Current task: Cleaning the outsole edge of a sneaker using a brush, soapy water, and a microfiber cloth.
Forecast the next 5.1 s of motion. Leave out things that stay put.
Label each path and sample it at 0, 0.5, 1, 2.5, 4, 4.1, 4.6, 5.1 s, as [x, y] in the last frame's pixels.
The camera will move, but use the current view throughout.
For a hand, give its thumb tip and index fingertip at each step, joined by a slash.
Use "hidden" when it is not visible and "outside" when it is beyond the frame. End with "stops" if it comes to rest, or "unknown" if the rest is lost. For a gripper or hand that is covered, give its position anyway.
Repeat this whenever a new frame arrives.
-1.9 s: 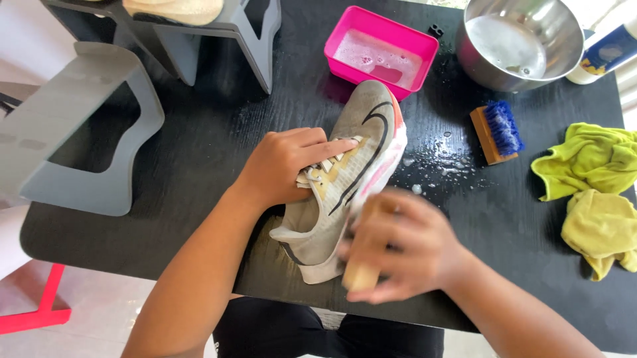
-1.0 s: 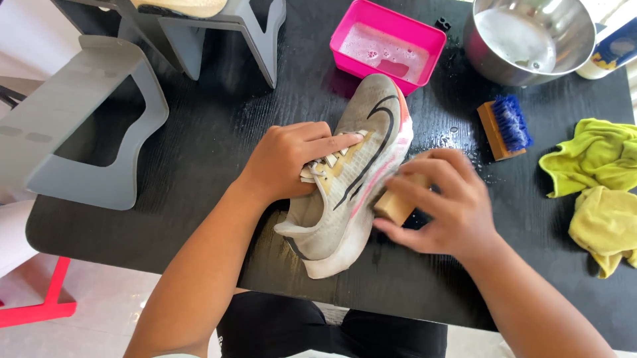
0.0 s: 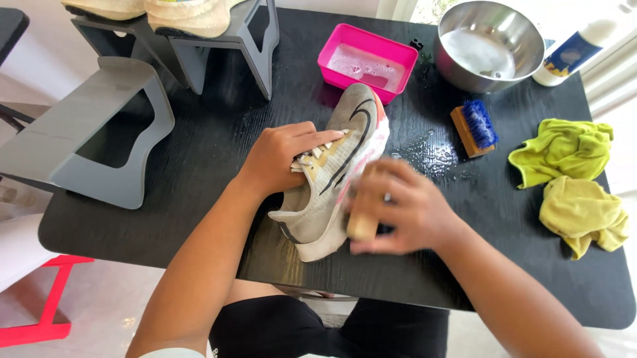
wooden scrub brush with grey-white bristles: [367, 205] [386, 173] [374, 210] [384, 179] [390, 164] [376, 192] [400, 149] [405, 140]
right hand: [354, 243]/[355, 200] [360, 208]/[370, 173] [358, 248]/[359, 198] [359, 209]/[367, 180] [362, 197]/[369, 164] [351, 226]/[354, 190] [374, 171]/[389, 137] [381, 165]/[399, 129]

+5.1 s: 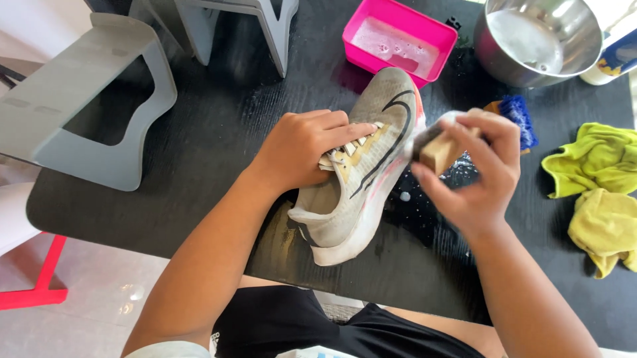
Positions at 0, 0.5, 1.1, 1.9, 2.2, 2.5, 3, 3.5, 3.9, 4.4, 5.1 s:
wooden scrub brush with grey-white bristles: [445, 144] [409, 186] [387, 225] [393, 216] [376, 237] [398, 226] [383, 241] [421, 181] [421, 177] [411, 201] [422, 176]
right hand: [413, 170]/[438, 130] [383, 211]/[400, 182] [374, 263]/[378, 218] [368, 242]/[379, 202] [361, 280]/[362, 235] [371, 258]/[379, 218] [372, 274]/[370, 236] [389, 211]/[400, 185] [384, 212]/[397, 181] [380, 240]/[390, 196] [384, 203]/[402, 173]

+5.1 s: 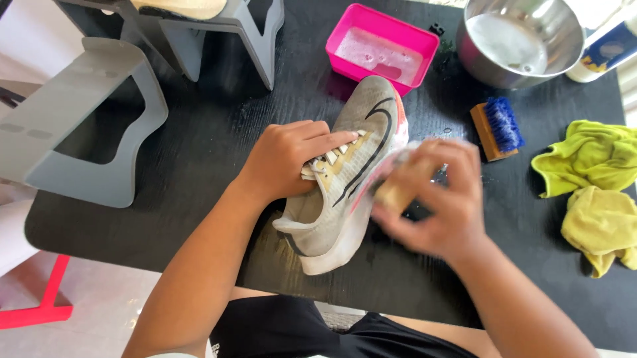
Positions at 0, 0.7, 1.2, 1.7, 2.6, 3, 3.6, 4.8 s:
wooden scrub brush with grey-white bristles: [403, 183] [406, 174] [420, 170] [410, 167] [390, 219] [363, 252] [375, 248] [392, 206]
right hand: [368, 212]/[383, 181] [367, 202]/[384, 173] [394, 196]/[408, 160] [375, 184]/[393, 163] [369, 249]/[376, 212] [350, 291]/[350, 249] [368, 299]/[371, 250] [357, 239]/[388, 200]

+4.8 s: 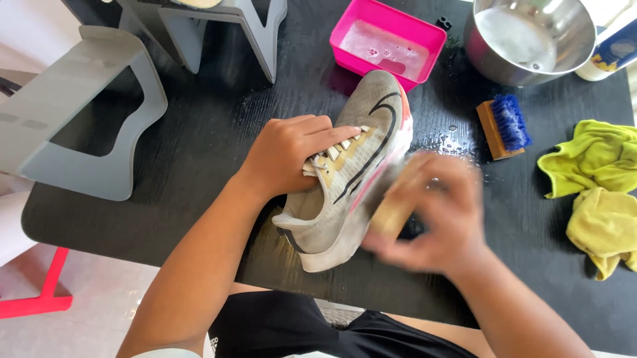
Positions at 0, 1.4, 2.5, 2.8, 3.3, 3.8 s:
wooden scrub brush with grey-white bristles: [396, 204] [405, 188] [425, 164] [403, 188] [439, 152] [377, 242]
right hand: [359, 237]/[392, 198] [370, 221]/[398, 188] [396, 182]/[418, 161] [379, 205]/[399, 177] [407, 173]/[430, 146] [363, 282]/[372, 229]

